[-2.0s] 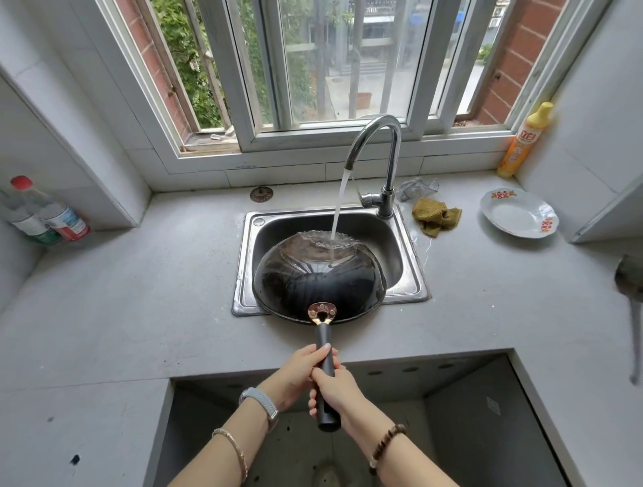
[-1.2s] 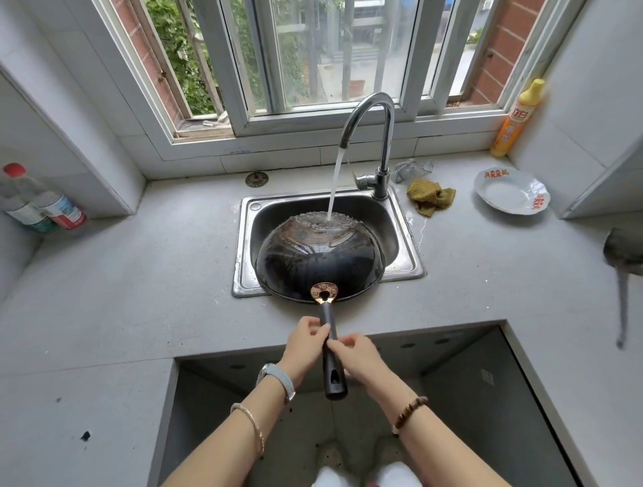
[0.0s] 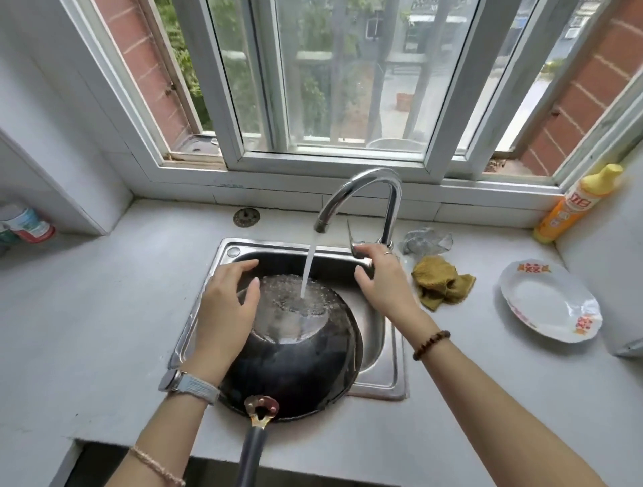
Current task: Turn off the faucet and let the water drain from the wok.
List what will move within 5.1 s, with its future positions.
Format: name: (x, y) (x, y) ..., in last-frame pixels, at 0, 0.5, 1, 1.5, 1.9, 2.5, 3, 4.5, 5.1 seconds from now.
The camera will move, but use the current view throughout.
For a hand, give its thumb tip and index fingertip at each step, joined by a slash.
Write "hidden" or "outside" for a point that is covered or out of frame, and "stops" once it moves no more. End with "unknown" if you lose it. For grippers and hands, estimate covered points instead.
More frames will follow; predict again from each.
black wok with long handle: (286, 346) (286, 346) (286, 346) (286, 346) (286, 346) (282, 340) (283, 339) (144, 275) (96, 246)
left hand: (254, 281)/(256, 262) (265, 258)/(266, 242) (271, 262)/(272, 247) (236, 315)/(242, 300) (201, 427)/(211, 416) (252, 455)/(262, 466) (275, 467)/(273, 478) outside (100, 481)/outside
right hand: (358, 267)/(355, 248) (340, 242)/(337, 219) (351, 232)/(355, 210) (350, 281)/(349, 261) (281, 429)/(289, 414) outside outside/(266, 469) outside outside

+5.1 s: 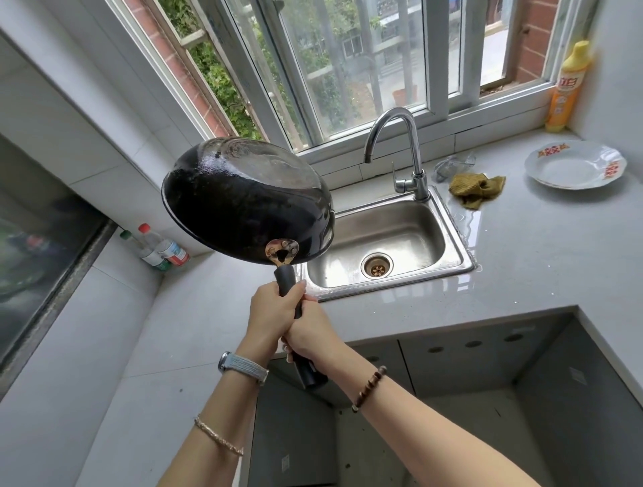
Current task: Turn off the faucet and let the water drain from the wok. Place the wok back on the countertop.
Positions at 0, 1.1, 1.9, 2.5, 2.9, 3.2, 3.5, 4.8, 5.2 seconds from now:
black wok with long handle: (248, 203) (282, 203) (265, 209) (283, 244) (290, 256) (294, 264) (313, 283) hidden hidden
right hand: (283, 320)/(281, 302) (294, 309)/(302, 308) (290, 338)/(295, 331) (327, 354)/(329, 352) (340, 365)/(343, 362) (317, 395)/(321, 392) (315, 445)/(319, 443) unknown

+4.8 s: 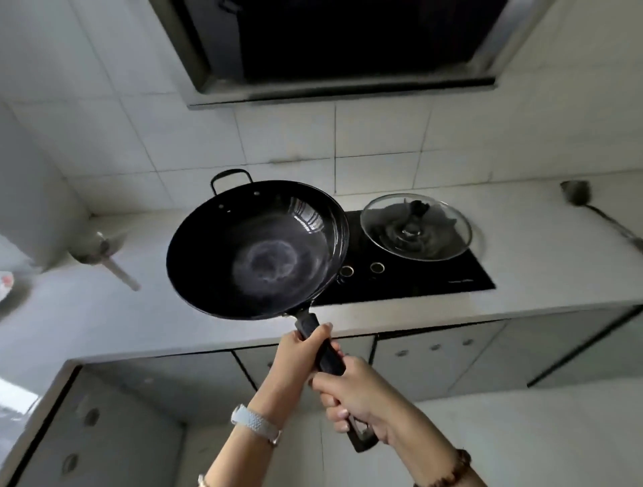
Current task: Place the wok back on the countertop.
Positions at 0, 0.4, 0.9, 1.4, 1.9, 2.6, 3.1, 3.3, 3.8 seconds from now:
black wok with long handle: (257, 250) (385, 220) (570, 233) outside (627, 200) (598, 184) (571, 183) (565, 182) (557, 188)
left hand: (332, 325)/(329, 338) (428, 314)/(423, 330) (596, 339)/(596, 351) outside outside (627, 232)/(627, 236) (597, 225)/(597, 231) (594, 224)/(594, 230) (591, 232)/(592, 240)
right hand: (318, 386)/(323, 381) (398, 356)/(408, 358) (566, 364)/(587, 374) outside outside (629, 248)/(633, 247) (601, 242)/(607, 239) (597, 241)/(601, 239) (586, 255)/(587, 255)

